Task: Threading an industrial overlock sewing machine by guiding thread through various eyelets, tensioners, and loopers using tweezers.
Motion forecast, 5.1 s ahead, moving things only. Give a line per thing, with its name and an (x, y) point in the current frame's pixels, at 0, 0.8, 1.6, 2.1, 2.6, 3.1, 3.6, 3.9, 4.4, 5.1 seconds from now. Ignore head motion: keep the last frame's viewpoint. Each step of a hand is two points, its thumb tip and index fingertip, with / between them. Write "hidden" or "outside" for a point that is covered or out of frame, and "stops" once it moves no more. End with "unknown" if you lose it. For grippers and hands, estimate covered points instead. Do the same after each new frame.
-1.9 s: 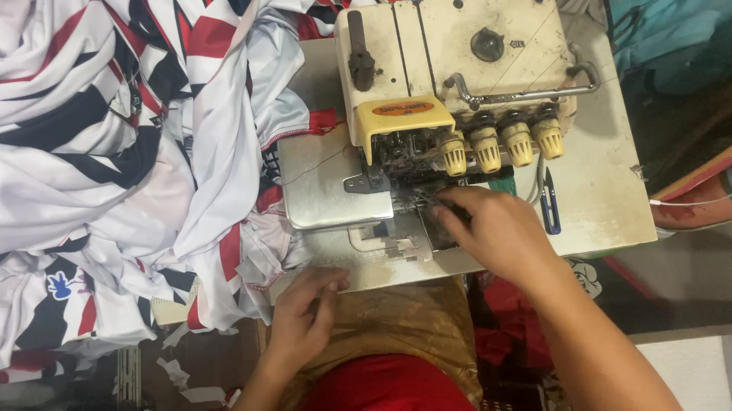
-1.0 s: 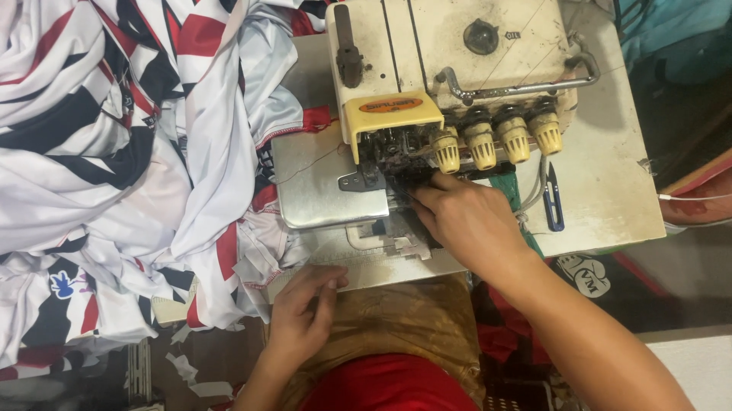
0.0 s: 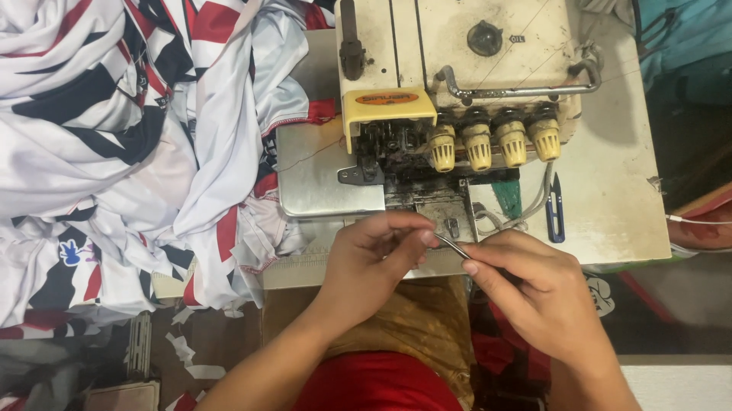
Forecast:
metal tweezers: (455, 247) (447, 249) (462, 240) (429, 193) (422, 187) (414, 188) hidden hidden hidden hidden
left hand: (429, 236)/(433, 229) (417, 229)/(428, 232) (380, 236)/(397, 222) (314, 242)/(273, 202) (314, 243)/(274, 203) (310, 245)/(271, 205) stops
right hand: (470, 268)/(461, 252) (464, 271)/(457, 248) (478, 259)/(470, 245) (442, 204)/(433, 192) (433, 197)/(436, 194) (439, 197)/(444, 199) (433, 200)/(446, 208) stops

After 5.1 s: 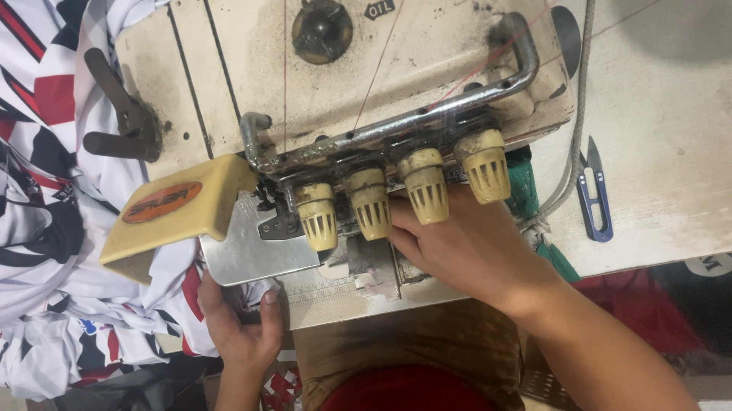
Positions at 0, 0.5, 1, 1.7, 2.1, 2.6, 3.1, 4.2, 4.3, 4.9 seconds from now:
right hand: (393, 225)/(411, 230) (402, 221)/(421, 237) (400, 222)/(423, 239) (397, 229)/(422, 238) (397, 226)/(420, 237) (395, 223)/(430, 247) (387, 225)/(430, 248) (390, 226)/(427, 239) (391, 226)/(430, 245) (393, 227)/(436, 238)

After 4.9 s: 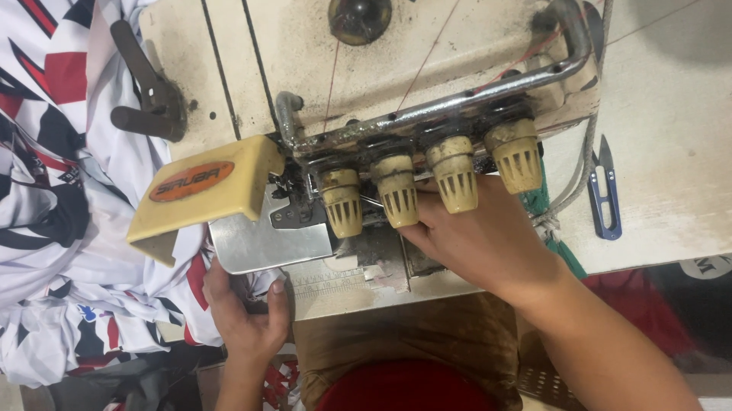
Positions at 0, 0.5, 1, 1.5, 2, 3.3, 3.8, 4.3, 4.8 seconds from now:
metal tweezers: (373, 202) (375, 206) (372, 220) (346, 212) (347, 213) (356, 214) (357, 212) (353, 211) (360, 218)
left hand: (277, 283)/(221, 253) (277, 283)/(219, 253) (273, 285)/(221, 252) (263, 287)/(239, 264) (264, 292)/(219, 258) (269, 290)/(222, 260) stops
right hand: (403, 219)/(447, 231) (399, 219)/(417, 204) (393, 233)/(385, 216) (368, 240)/(357, 212) (367, 238)/(359, 212) (380, 239)/(369, 212) stops

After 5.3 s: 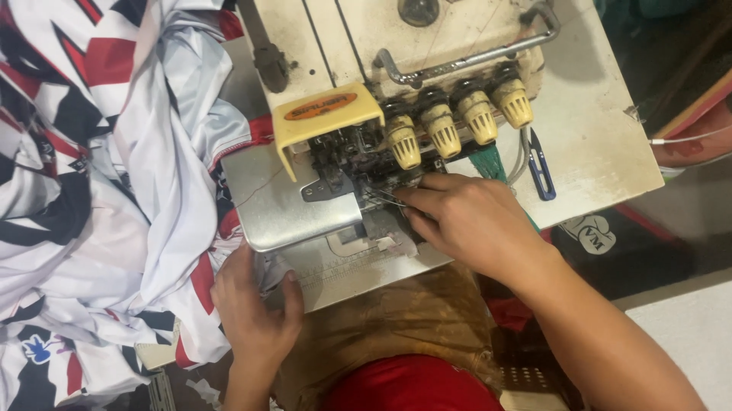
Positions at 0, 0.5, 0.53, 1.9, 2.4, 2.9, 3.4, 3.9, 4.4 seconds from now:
metal tweezers: (390, 198) (418, 188) (420, 188) (373, 194) (382, 200) (403, 236) (396, 253) (389, 255) (400, 248)
hinged silver cloth plate: (276, 200) (274, 200) (274, 199) (176, 186) (185, 183) (254, 196) stops
left hand: (288, 277)/(248, 246) (354, 223)/(265, 212) (357, 219)/(265, 212) (234, 248)/(149, 181) (230, 261)/(159, 182) (340, 276)/(338, 243) (344, 252)/(352, 244) (341, 253)/(356, 247) (327, 248)/(353, 238)
right hand: (412, 212)/(402, 194) (431, 204)/(417, 191) (432, 204)/(418, 191) (388, 209)/(387, 196) (399, 212)/(392, 201) (426, 255)/(411, 230) (422, 270)/(408, 247) (417, 268)/(399, 252) (425, 260)/(411, 245)

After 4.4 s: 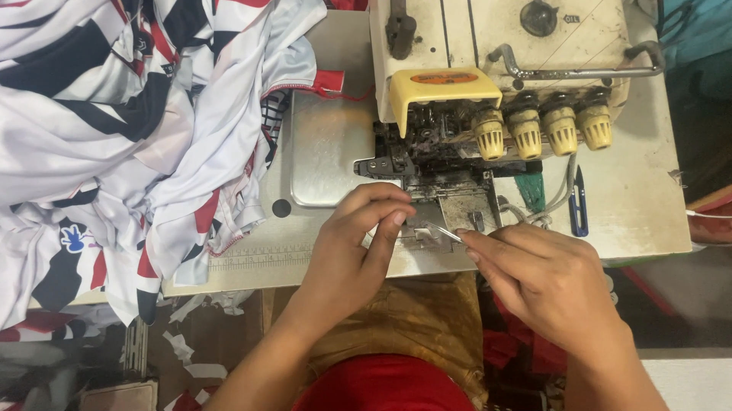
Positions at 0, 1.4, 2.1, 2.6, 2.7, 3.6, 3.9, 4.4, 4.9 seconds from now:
metal tweezers: (453, 236) (490, 222) (468, 196) (454, 188) (450, 183) (439, 176) stops
hinged silver cloth plate: (328, 155) (276, 142) (263, 132) stops
left hand: (397, 214)/(416, 215) (329, 222)/(331, 221) (308, 202)/(311, 199) (308, 207)/(319, 204) stops
right hand: (475, 253)/(465, 236) (503, 233)/(497, 223) (482, 208)/(473, 195) (470, 198)/(462, 187) (464, 194)/(455, 185) (457, 182)/(448, 184) (452, 180)/(448, 185) stops

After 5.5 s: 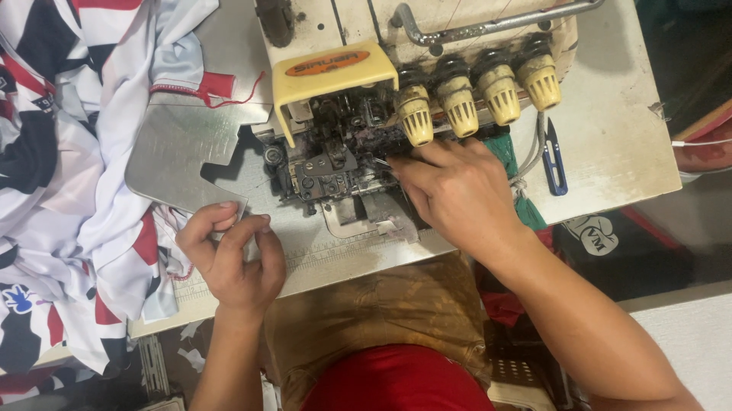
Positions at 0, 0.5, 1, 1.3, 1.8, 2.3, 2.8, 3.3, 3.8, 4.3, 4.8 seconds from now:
metal tweezers: (383, 163) (382, 162) (379, 163) (379, 164) (379, 162) (377, 164) (373, 163) (397, 198) (432, 236) (500, 209) (488, 199)
hinged silver cloth plate: (183, 155) (181, 155) (182, 155) (183, 155) (183, 154) (182, 155) (181, 157) (209, 148) stops
thin sewing thread: hidden hidden hidden hidden hidden hidden hidden (373, 191) (414, 231) hidden hidden
left hand: (250, 226)/(263, 221) (250, 227)/(263, 222) (249, 226)/(262, 221) (249, 226)/(263, 221) (251, 224)/(262, 222) (250, 225)/(263, 221) (251, 225)/(264, 222) (298, 256)/(285, 246) (402, 233)/(407, 223) (232, 162)/(252, 148) (229, 184)/(254, 167)
right hand: (399, 168)/(394, 167) (399, 167)/(392, 165) (393, 169)/(387, 163) (393, 169)/(387, 163) (391, 170)/(387, 159) (389, 174)/(386, 159) (385, 171)/(381, 161) (412, 212)/(407, 203) (449, 243)/(442, 233) (512, 183)/(500, 167) (489, 184)/(480, 165)

